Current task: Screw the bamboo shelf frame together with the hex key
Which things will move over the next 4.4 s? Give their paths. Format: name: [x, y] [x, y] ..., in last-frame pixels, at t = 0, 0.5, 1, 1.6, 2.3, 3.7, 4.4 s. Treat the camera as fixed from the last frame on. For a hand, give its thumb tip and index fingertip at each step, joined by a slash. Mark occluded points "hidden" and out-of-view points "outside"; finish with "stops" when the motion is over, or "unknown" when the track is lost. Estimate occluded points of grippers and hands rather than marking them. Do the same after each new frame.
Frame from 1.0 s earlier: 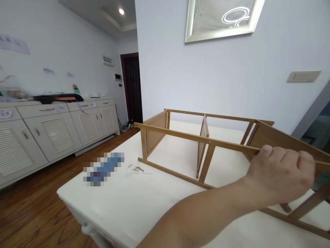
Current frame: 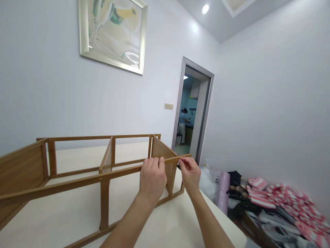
left hand: [160, 165]/[163, 158] [159, 166]/[163, 157] [162, 155]/[166, 155] [174, 155]/[176, 158] stops

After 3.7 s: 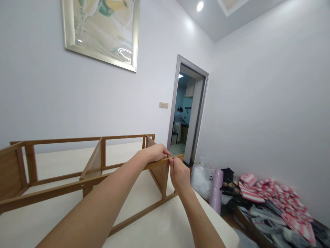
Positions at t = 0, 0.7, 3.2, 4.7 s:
bamboo shelf frame: [94, 172] [94, 173] [93, 181] [93, 181]
left hand: [167, 157]/[170, 159] [166, 157]/[170, 159] outside outside
right hand: [172, 161]/[172, 165] [171, 161]/[172, 162] [114, 236]/[123, 235] outside

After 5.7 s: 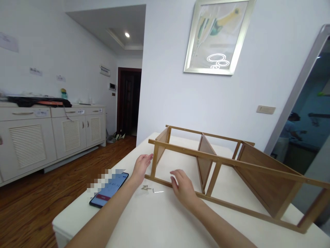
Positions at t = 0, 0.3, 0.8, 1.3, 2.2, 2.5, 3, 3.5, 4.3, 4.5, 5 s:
bamboo shelf frame: [207, 163] [207, 164] [211, 166] stops
small brass screw: [152, 156] hidden hidden hidden hidden hidden [153, 146] [160, 149] stops
left hand: [150, 154]/[149, 158] [151, 156]/[150, 159] [152, 161]/[151, 165] unknown
right hand: [173, 177]/[169, 175] [156, 161]/[155, 154] [159, 168]/[156, 163] [161, 172]/[159, 165] [159, 172]/[158, 164] [156, 171]/[158, 165] [157, 171]/[158, 169] stops

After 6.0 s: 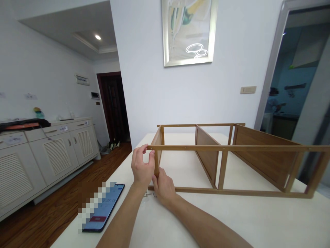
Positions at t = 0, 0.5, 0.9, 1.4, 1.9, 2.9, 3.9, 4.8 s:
right hand: [155, 175]/[156, 170] [155, 175]/[156, 170] [155, 175]/[156, 170] [155, 175]/[157, 169] [157, 138]/[150, 137] [154, 140]/[152, 143] stops

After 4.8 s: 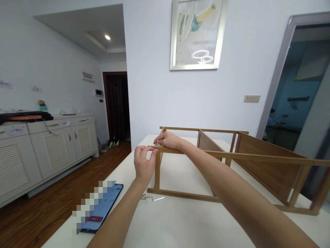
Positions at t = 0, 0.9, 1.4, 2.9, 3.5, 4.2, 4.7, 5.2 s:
left hand: [154, 149]/[154, 149] [154, 149]/[154, 148] [154, 150]/[154, 148] [151, 154]/[155, 153] [142, 192]/[144, 194] [144, 182]/[140, 183] [144, 181]/[142, 183] [145, 196]/[146, 196]
right hand: [159, 142]/[155, 144] [158, 142]/[155, 144] [158, 142]/[155, 145] [159, 136]/[155, 136] [170, 208]/[163, 205] [168, 206]/[162, 205] stops

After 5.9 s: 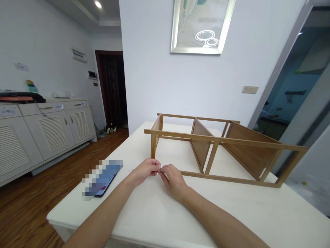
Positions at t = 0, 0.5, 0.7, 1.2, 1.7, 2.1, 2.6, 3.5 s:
small brass screw: [159, 171] [175, 159] [199, 152] [230, 142] [221, 146] [220, 145] [219, 142] [216, 139]
left hand: [163, 167]/[159, 169] [177, 155]/[176, 159] [199, 149]/[199, 153] [210, 144]/[214, 133] stops
right hand: [161, 174]/[160, 172] [178, 163]/[175, 159] [202, 157]/[200, 152] [230, 147]/[230, 142] [223, 151]/[222, 148] [224, 150]/[221, 146] [222, 146]/[220, 143] [220, 142]/[216, 144]

